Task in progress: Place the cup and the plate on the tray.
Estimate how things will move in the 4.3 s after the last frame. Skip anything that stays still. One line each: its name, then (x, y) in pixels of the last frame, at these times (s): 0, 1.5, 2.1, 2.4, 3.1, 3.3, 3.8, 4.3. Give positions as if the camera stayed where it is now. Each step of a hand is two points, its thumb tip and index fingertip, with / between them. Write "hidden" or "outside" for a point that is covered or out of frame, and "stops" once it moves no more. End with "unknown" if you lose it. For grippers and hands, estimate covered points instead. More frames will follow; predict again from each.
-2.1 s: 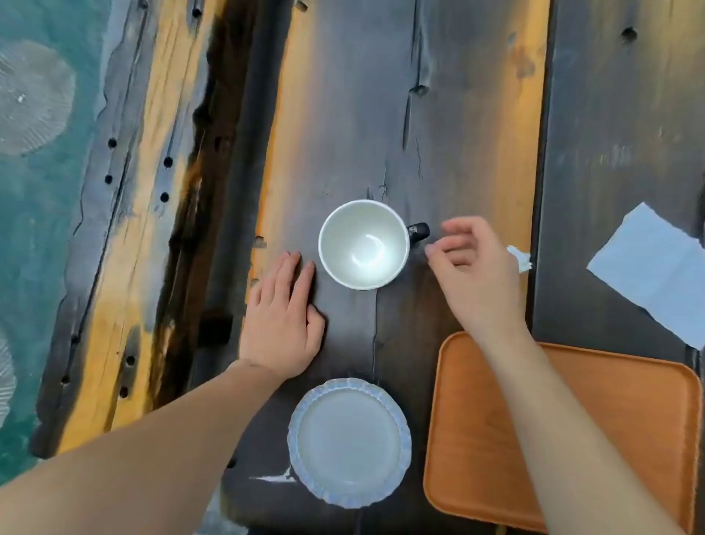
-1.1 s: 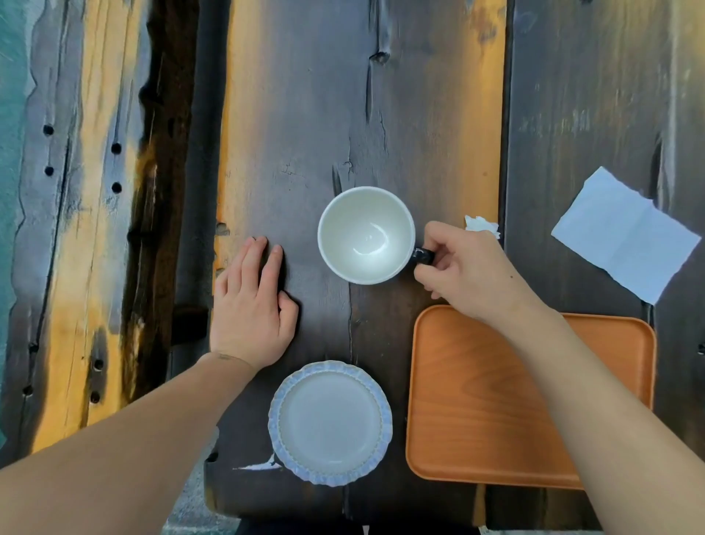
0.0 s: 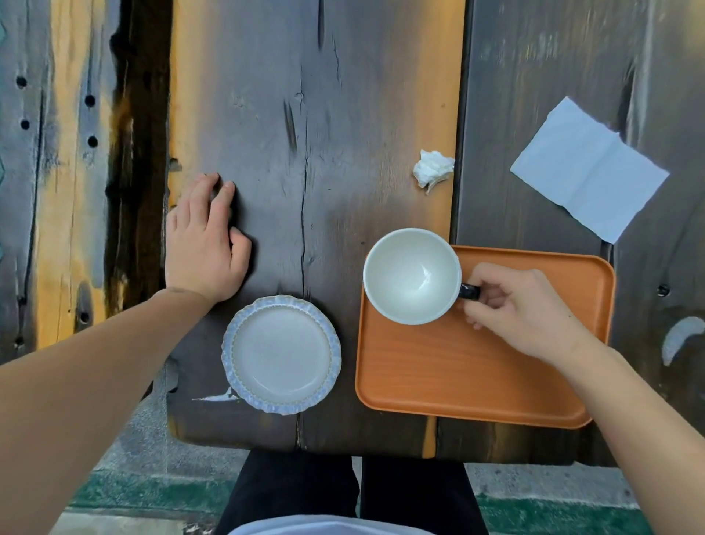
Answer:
cup with white inside and black handle: (412, 276) (395, 275) stops
small plate with blue scalloped rim: (281, 354) (282, 354) (281, 361) (317, 378) (418, 376) (416, 370) stops
left hand: (234, 229)/(223, 186) (233, 229)/(223, 187) (233, 229)/(224, 186) (235, 229)/(223, 188) (235, 229)/(222, 188) (235, 229)/(223, 188) (234, 230)/(221, 189) (297, 232)/(281, 194)
right hand: (466, 305)/(469, 306) (321, 350)/(336, 336) (324, 360)/(326, 344) (364, 373)/(360, 361) (465, 372)/(462, 354) (461, 368)/(460, 354) (458, 359)/(465, 339) (456, 359)/(457, 350)

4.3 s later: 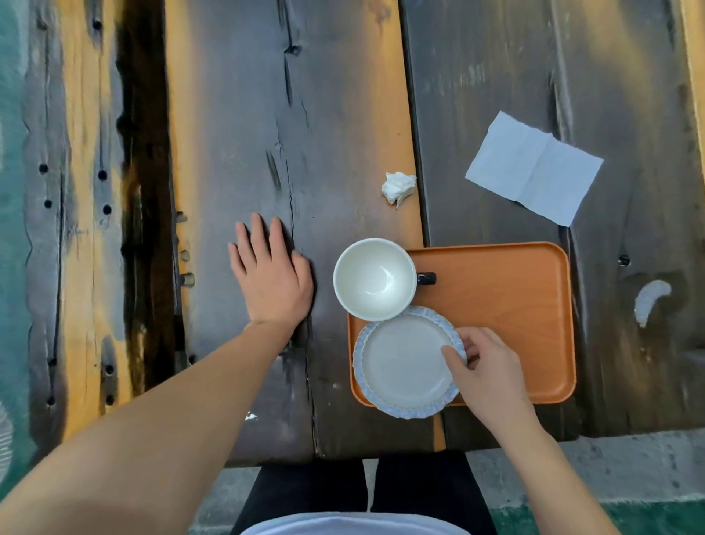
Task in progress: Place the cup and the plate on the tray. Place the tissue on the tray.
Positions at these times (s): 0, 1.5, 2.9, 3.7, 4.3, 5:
crumpled white tissue ball: (398, 188) (462, 264) (437, 279) stops
left hand: (289, 256)/(271, 227) (290, 255)/(269, 224) (276, 340)/(281, 340) (442, 497)/(445, 518) (535, 434)/(542, 458) (562, 213)/(553, 224)
right hand: (445, 347)/(444, 339) (464, 275)/(465, 275) (531, 514)/(536, 516) outside outside outside

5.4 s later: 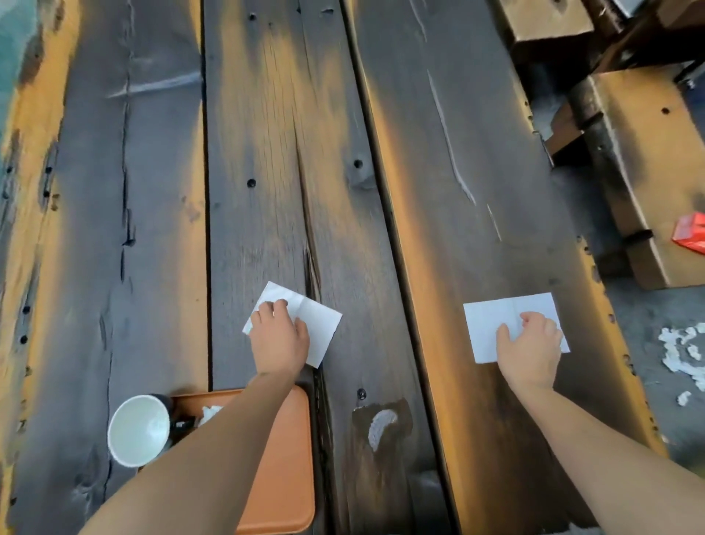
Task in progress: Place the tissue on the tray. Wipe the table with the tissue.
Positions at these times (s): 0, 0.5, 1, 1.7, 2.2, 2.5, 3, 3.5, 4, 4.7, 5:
white tissue sheet: (295, 322) (296, 323) (312, 326) (266, 515) (293, 474) (280, 466) hidden hidden hidden (276, 459) (276, 459)
white tissue sheet: (514, 327) (512, 328) (490, 332) (356, 476) (319, 520) (313, 511) (267, 470) (276, 462) (273, 463) (427, 400) (403, 392)
left hand: (293, 323)/(283, 311) (299, 312)/(288, 311) (295, 319)/(296, 325) (233, 517)/(244, 512) (268, 464)/(269, 470) (251, 451)/(258, 462) (218, 461)/(219, 439) (252, 355)/(256, 339) (279, 315)/(279, 285) stops
right hand: (504, 323)/(521, 318) (508, 319)/(518, 322) (506, 332)/(512, 331) (364, 491)/(360, 495) (316, 527)/(309, 526) (310, 519)/(306, 519) (275, 468)/(280, 490) (294, 448)/(299, 451) (291, 448)/(293, 457) (414, 401)/(419, 400) (389, 408)/(396, 401)

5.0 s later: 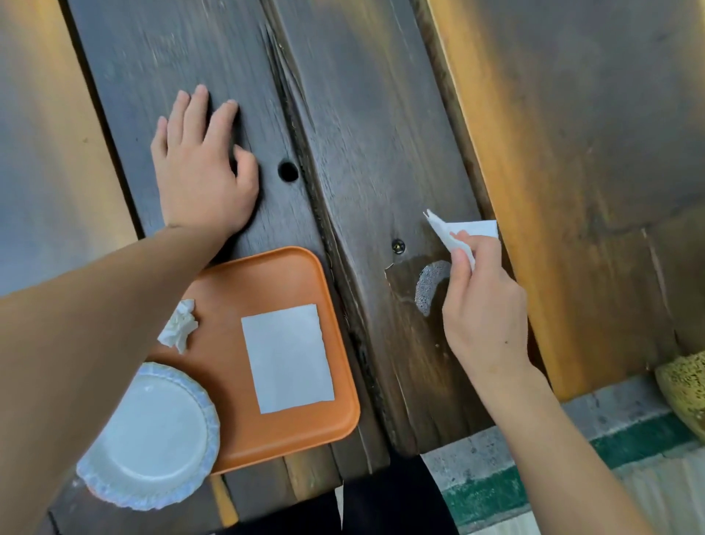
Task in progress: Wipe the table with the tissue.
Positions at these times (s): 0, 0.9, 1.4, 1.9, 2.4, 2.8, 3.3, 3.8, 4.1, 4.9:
white tissue sheet: (460, 234) (432, 363) (392, 160) (428, 411) (395, 247) (452, 313) (447, 409) (420, 149) (408, 370) (399, 315)
right hand: (453, 251)/(456, 243) (444, 390)/(429, 355) (412, 167)/(401, 157) (452, 406)/(417, 397) (427, 266)/(399, 241) (447, 359)/(442, 313) (430, 469)/(441, 409) (366, 184)/(419, 143) (375, 437)/(406, 370) (365, 369)/(379, 314)

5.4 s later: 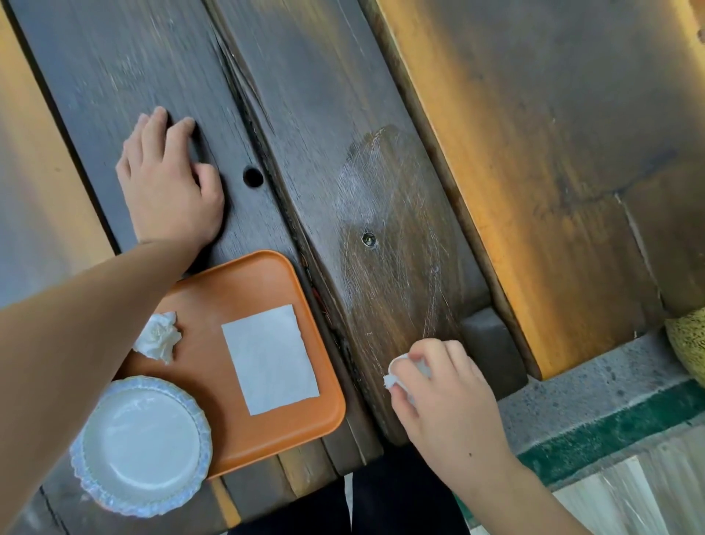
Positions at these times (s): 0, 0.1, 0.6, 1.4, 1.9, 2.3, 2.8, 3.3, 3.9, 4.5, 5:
white tissue sheet: (404, 373) (393, 381) (368, 239) (398, 184) (401, 166) (370, 108) (412, 308) (427, 307) (428, 199) (443, 232) (435, 291)
right hand: (397, 392)/(401, 380) (395, 381)/(400, 380) (440, 237)/(440, 216) (394, 187)/(411, 194) (402, 180)/(412, 151) (384, 113)/(375, 106) (431, 312)/(411, 301) (445, 316)/(429, 300) (445, 201)/(432, 209) (463, 234)/(454, 242) (451, 290)/(438, 291)

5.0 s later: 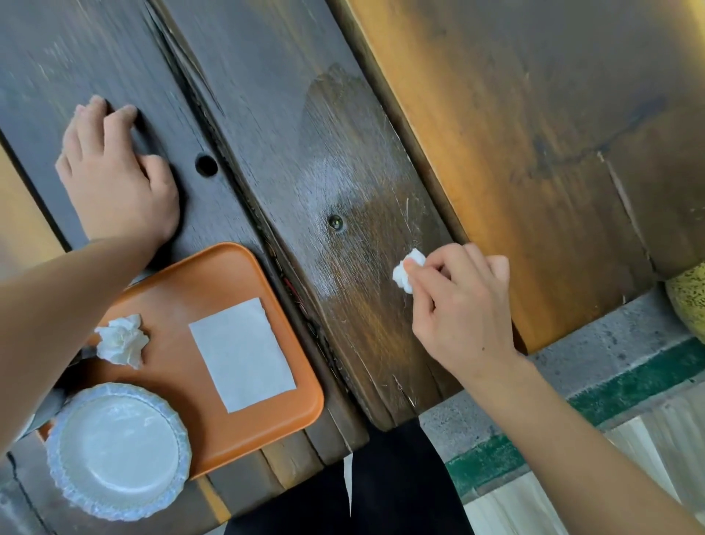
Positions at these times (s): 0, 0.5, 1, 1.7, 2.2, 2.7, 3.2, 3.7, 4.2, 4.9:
white tissue sheet: (409, 271) (408, 268) (399, 158) (430, 221) (403, 351) (421, 379) (476, 347) (382, 347) (429, 443) (410, 425)
left hand: (140, 158)/(124, 118) (141, 158)/(125, 116) (140, 158)/(124, 117) (140, 156)/(123, 116) (139, 155)/(126, 111) (137, 154)/(120, 106) stops
right hand: (425, 268)/(412, 271) (422, 270)/(415, 276) (419, 158)/(407, 156) (449, 228)/(436, 217) (429, 354)/(403, 343) (420, 374)/(419, 357) (482, 348)/(456, 318) (393, 350)/(384, 324) (441, 445)/(419, 428) (419, 425)/(411, 417)

